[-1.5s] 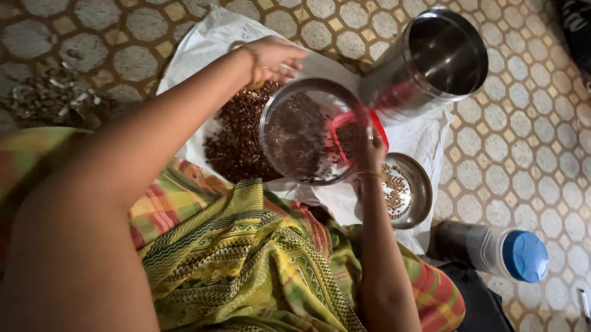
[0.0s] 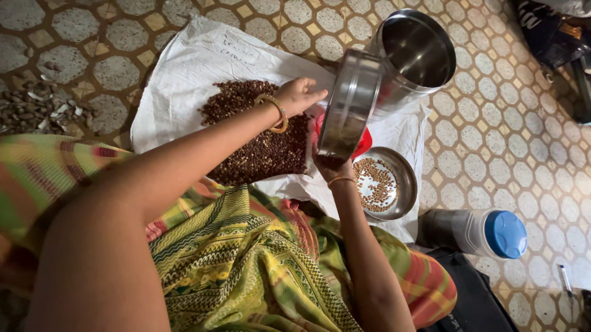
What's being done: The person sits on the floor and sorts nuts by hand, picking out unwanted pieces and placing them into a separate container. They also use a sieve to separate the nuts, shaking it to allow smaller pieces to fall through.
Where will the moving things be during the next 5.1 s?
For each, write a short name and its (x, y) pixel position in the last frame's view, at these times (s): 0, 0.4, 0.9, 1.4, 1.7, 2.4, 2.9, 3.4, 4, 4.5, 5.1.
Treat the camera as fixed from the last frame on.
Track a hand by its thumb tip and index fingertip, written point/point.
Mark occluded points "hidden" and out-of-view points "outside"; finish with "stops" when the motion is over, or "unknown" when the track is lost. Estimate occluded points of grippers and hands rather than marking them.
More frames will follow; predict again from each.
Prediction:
round steel sieve: (349, 105) (374, 105) (395, 117) (362, 69) (328, 67) (293, 78) (290, 113) (281, 81) (249, 93) (251, 95) (285, 120)
left hand: (325, 94)/(310, 83) (325, 103)/(319, 109) (324, 110)/(317, 114) (293, 76)/(289, 86) (240, 75)/(229, 81) (242, 100)/(221, 89) (280, 115)/(267, 101) (241, 59)/(230, 61) (214, 86)/(221, 87) (206, 95)/(213, 93) (246, 110)/(241, 92)
right hand: (341, 139)/(330, 132) (340, 137)/(331, 127) (343, 144)/(344, 140) (353, 128)/(343, 123) (340, 108)/(354, 105) (305, 128)/(325, 115) (309, 136)/(314, 139) (325, 107)/(310, 116) (325, 110)/(299, 119) (342, 116)/(311, 108) (326, 129)/(307, 135)

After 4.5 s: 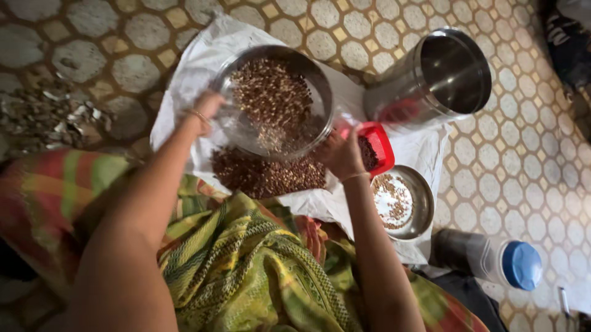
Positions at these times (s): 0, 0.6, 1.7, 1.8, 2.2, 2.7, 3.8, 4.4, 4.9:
round steel sieve: (273, 103) (307, 131) (296, 158) (295, 160) (293, 161) stops
left hand: (228, 100)/(234, 98) (269, 119)/(263, 99) (256, 137)/(262, 117) (259, 132)/(261, 115) (265, 135)/(266, 135) (260, 141)/(261, 142) (268, 132)/(268, 133) (266, 134)/(267, 136) (270, 140)/(269, 141)
right hand: (366, 131)/(335, 120) (349, 144)/(327, 146) (341, 146)/(338, 143) (340, 147)/(340, 144) (338, 145)/(340, 140) (337, 145)/(340, 139) stops

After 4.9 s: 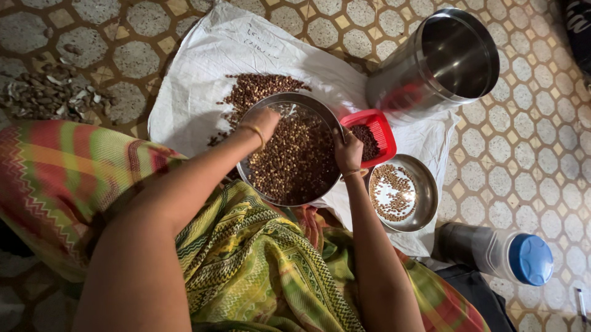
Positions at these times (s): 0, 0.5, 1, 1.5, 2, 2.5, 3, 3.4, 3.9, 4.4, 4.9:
left hand: (271, 126)/(270, 127) (281, 117)/(277, 120) (266, 118)/(268, 119) (284, 111)/(285, 117) (270, 121)/(271, 123) (257, 131)/(259, 131) (253, 133)/(255, 132) (266, 133)/(268, 133) (261, 129)/(259, 131) (262, 125)/(262, 127) (395, 146)/(395, 143)

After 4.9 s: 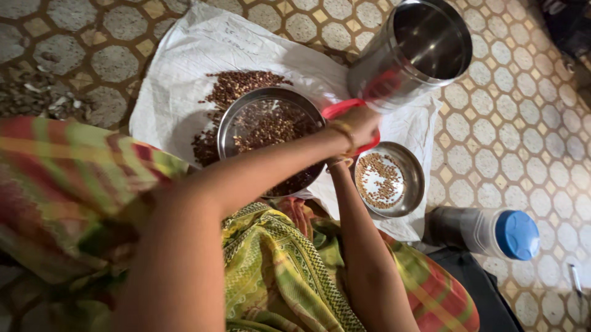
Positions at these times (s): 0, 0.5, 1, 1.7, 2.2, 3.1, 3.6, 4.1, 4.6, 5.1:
round steel sieve: (272, 140) (277, 145) (278, 144) (285, 146) stops
left hand: (369, 134)/(370, 131) (338, 104)/(333, 101) (250, 88)/(238, 107) (259, 104)/(260, 108) (261, 109)/(259, 105) (262, 108)/(251, 108) (262, 104)/(262, 108) (261, 109)/(261, 115) (261, 110)/(257, 119) (260, 110)/(255, 119)
right hand: (319, 128)/(321, 126) (322, 125)/(325, 123) (324, 125)/(325, 121) (275, 124)/(274, 122) (298, 105)/(296, 99) (267, 122)/(269, 117) (257, 115)/(255, 108) (262, 114)/(260, 105) (289, 107)/(285, 105) (270, 116)/(270, 112)

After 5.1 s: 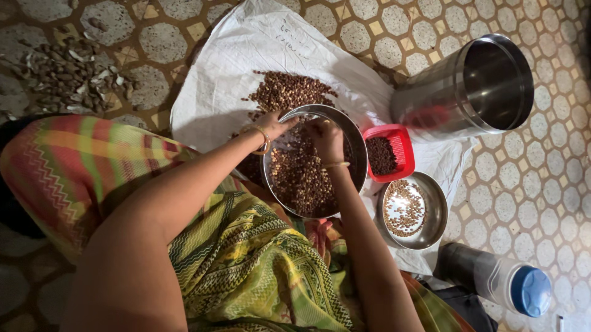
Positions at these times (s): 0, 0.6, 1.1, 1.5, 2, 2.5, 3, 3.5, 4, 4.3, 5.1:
right hand: (308, 128)/(310, 125) (299, 129)/(303, 125) (307, 130)/(311, 127) (304, 129)/(308, 125) (307, 126)/(310, 123) (299, 129)/(302, 125) (289, 141)/(292, 137) (288, 142)/(287, 140) (279, 141)/(277, 140) (277, 143)/(279, 141) (288, 155)/(284, 144)

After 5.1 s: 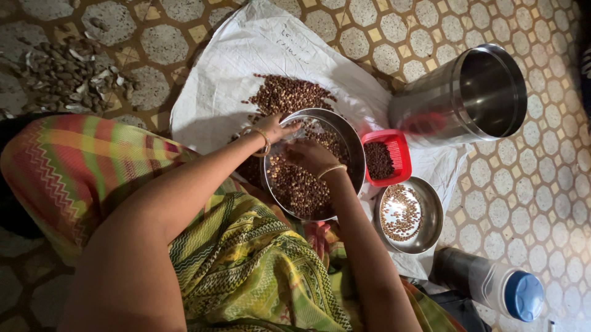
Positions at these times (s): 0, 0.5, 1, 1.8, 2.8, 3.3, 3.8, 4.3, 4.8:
left hand: (299, 128)/(282, 120) (298, 127)/(287, 125) (299, 126)/(284, 123) (297, 126)/(280, 119) (297, 127)/(277, 118) (296, 126)/(279, 117) (291, 121)/(281, 126) (278, 115)/(270, 126) (280, 116)/(268, 126)
right hand: (288, 158)/(284, 148) (278, 157)/(280, 153) (280, 152)/(279, 149) (273, 165)/(270, 168) (274, 155)/(276, 151) (280, 154)/(280, 155) (274, 163)/(280, 161) (298, 147)/(301, 148) (417, 194)/(417, 201)

